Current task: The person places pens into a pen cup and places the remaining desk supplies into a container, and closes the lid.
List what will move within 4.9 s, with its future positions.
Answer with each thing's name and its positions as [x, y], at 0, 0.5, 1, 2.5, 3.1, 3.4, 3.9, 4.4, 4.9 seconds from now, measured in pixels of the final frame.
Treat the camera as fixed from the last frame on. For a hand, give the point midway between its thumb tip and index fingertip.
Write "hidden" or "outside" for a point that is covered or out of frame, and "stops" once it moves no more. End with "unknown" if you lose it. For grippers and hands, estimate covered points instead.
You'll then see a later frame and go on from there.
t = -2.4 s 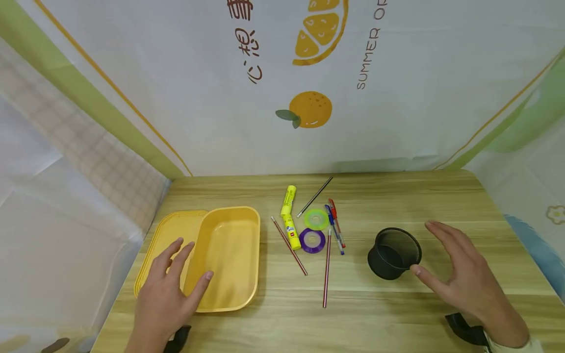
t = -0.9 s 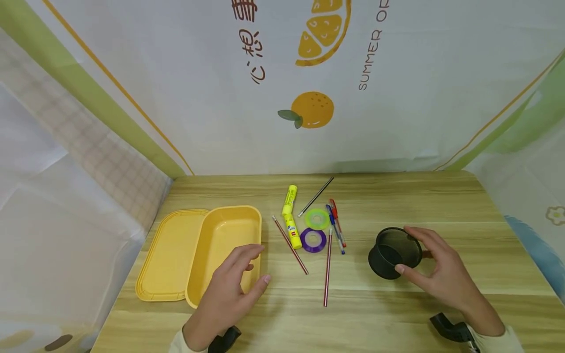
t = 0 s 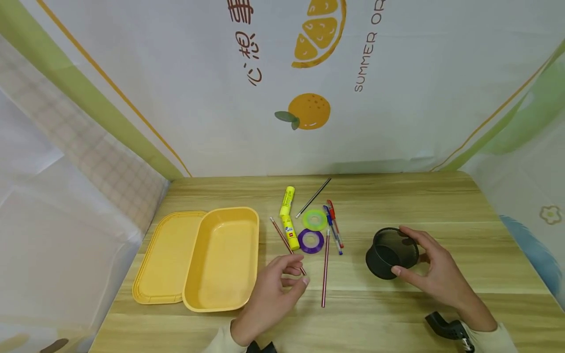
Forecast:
red pencil with eraser: [326, 268] [326, 268] [326, 268] [326, 267] [327, 267] [329, 262] [333, 254] [334, 242] [341, 228]
left hand: [304, 268] [313, 267] [323, 268] [324, 267] [327, 265] [329, 261] [330, 253] [332, 241] [340, 229]

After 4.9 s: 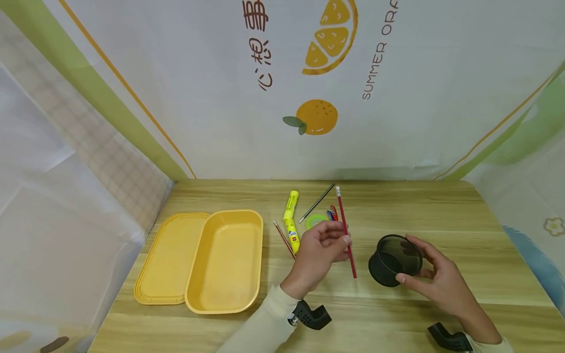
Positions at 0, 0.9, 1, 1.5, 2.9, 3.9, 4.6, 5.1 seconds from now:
red pencil with eraser: [347, 232] [372, 219] [374, 220] [383, 225] [384, 237] stops
left hand: [345, 234] [372, 222] [375, 222] [382, 228] [384, 232] [373, 231] [356, 231] [339, 232]

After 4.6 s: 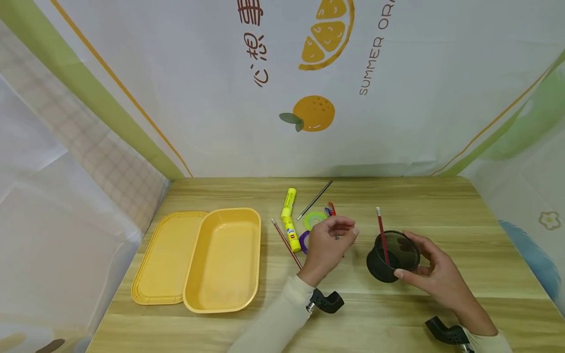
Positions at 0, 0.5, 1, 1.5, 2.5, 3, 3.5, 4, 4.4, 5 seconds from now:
left hand: [354, 228] [337, 229] [314, 231] [293, 234] [287, 243] [291, 246] [288, 245] [287, 246] [285, 243] [286, 241]

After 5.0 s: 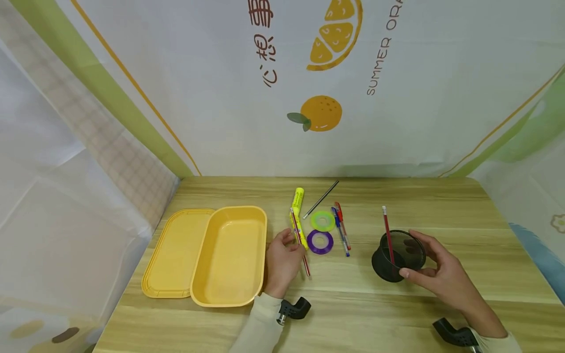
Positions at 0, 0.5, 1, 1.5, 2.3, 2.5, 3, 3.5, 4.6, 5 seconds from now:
red pencil with eraser: [301, 242] [301, 236] [307, 233] [310, 225] [329, 214] [338, 212] [359, 209] [377, 216] [388, 242] [386, 240]
left hand: [292, 239] [295, 235] [303, 232] [307, 225] [326, 214] [334, 212] [357, 210] [376, 217] [381, 227] [379, 225]

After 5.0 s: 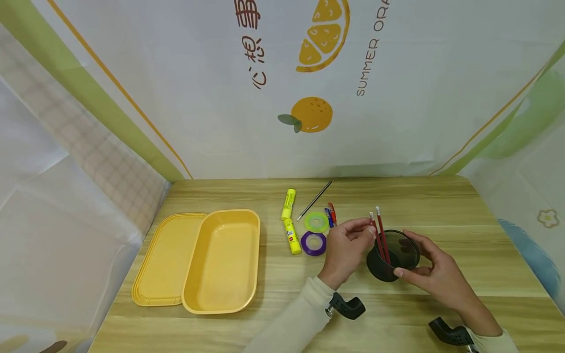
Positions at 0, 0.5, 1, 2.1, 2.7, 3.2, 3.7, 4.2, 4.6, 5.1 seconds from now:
blue-capped pen: [329, 218] [329, 218] [329, 218] [329, 218] [337, 233] [336, 232] [339, 230] [338, 229] [337, 228] [336, 222]
left hand: [371, 225] [358, 221] [344, 217] [334, 230] [338, 235] [344, 240] [342, 238] [337, 236] stops

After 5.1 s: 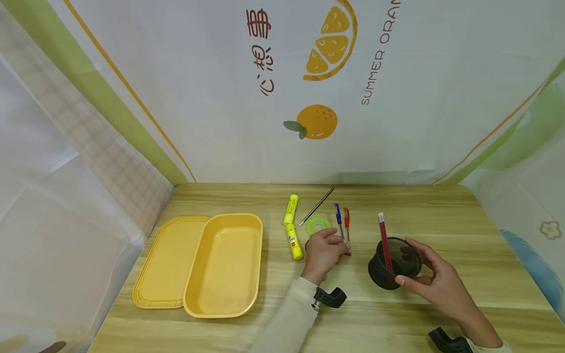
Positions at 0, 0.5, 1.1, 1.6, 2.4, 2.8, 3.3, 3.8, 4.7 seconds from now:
blue-capped pen: [341, 227] [342, 225] [343, 225] [352, 226] [378, 232] [379, 238] [380, 241] [383, 247] [384, 248]
left hand: [340, 238] [343, 233] [343, 226] [353, 226] [380, 234] [381, 236] [381, 235] [381, 234] [365, 228]

